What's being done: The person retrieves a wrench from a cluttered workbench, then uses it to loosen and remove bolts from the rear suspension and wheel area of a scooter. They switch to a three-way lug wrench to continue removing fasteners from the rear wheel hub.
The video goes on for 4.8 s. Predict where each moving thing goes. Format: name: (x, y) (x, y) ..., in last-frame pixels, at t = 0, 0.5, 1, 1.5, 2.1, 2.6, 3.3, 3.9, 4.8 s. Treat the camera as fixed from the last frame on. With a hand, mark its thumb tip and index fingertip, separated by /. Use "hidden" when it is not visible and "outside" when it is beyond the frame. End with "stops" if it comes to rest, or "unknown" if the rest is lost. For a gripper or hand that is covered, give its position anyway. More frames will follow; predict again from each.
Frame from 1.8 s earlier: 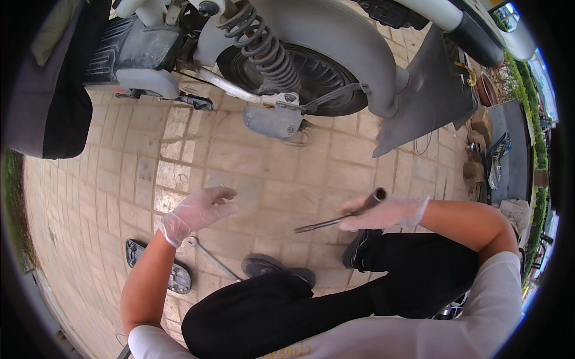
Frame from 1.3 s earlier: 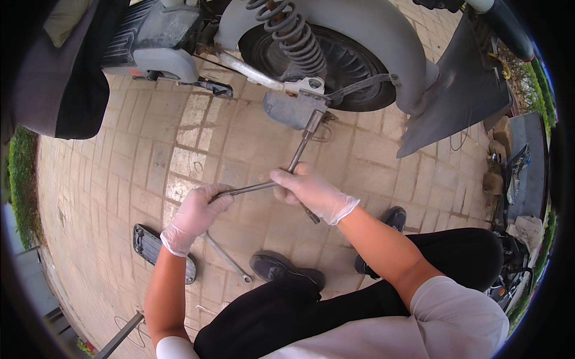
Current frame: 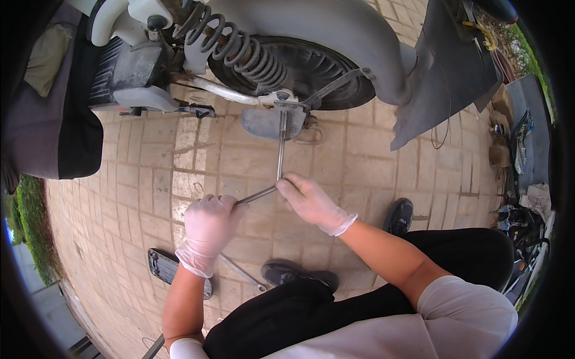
three-way Y-shaped socket wrench: (279, 185) (275, 178) (267, 180) (266, 182) (268, 183) (268, 185) (270, 186) (270, 183) (281, 179)
left hand: (242, 207)/(230, 207) (248, 207)/(233, 210) (236, 199)/(219, 203) (255, 194)/(231, 204) (250, 196)/(225, 204) (254, 195)/(228, 206) (252, 196)/(226, 207) (246, 191)/(230, 193) (278, 187)/(290, 187)
right hand: (277, 185)/(279, 194) (275, 175)/(272, 183) (282, 200)/(282, 211) (281, 201)/(282, 211) (283, 203)/(286, 215) (283, 203)/(284, 214) (284, 204)/(287, 217) (288, 208)/(291, 223) (279, 165)/(279, 175)

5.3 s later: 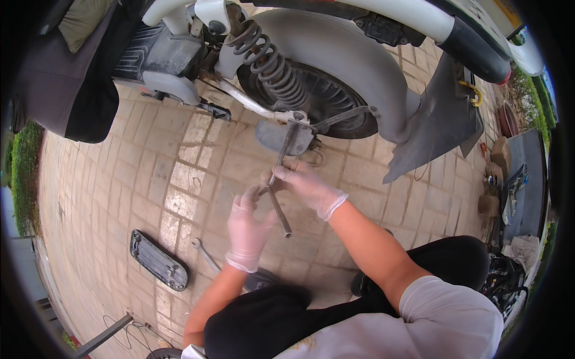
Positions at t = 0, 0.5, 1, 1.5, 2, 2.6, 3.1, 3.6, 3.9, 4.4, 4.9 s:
three-way Y-shaped socket wrench: (270, 187) (286, 188) (272, 188) stops
left hand: (275, 203)/(257, 189) (291, 192)/(283, 199) (269, 189)/(274, 198) (266, 195)/(276, 201) (261, 220)/(248, 199) (213, 207)/(227, 183) (293, 214)/(299, 221) (258, 220)/(260, 204) (246, 215)/(242, 186) (242, 211)/(240, 184) (245, 210)/(244, 187)
right hand: (274, 168)/(267, 174) (280, 166)/(276, 175) (275, 165)/(269, 173) (274, 165)/(267, 173) (271, 165)/(263, 171) (273, 158)/(264, 164) (271, 164)/(261, 169) (274, 163)/(263, 169) (276, 164)/(266, 170) (277, 156)/(267, 163) (277, 153)/(267, 159)

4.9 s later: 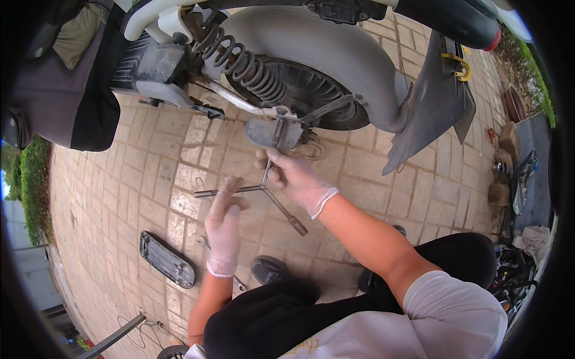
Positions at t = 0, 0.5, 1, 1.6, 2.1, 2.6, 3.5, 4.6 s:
three-way Y-shaped socket wrench: (263, 187) (268, 189) (278, 196) (272, 189) stops
left hand: (240, 208)/(238, 185) (265, 194)/(277, 198) (269, 208)/(280, 211) (278, 227)/(275, 203) (254, 214)/(250, 197) (243, 211)/(247, 197) (238, 209)/(248, 201) (242, 209)/(249, 203)
right hand: (269, 149)/(260, 156) (269, 159)/(261, 167) (280, 168)/(272, 176) (280, 155)/(267, 161) (263, 197)/(259, 206) (261, 197)/(259, 203) (265, 193)/(260, 205) (266, 194)/(263, 205)

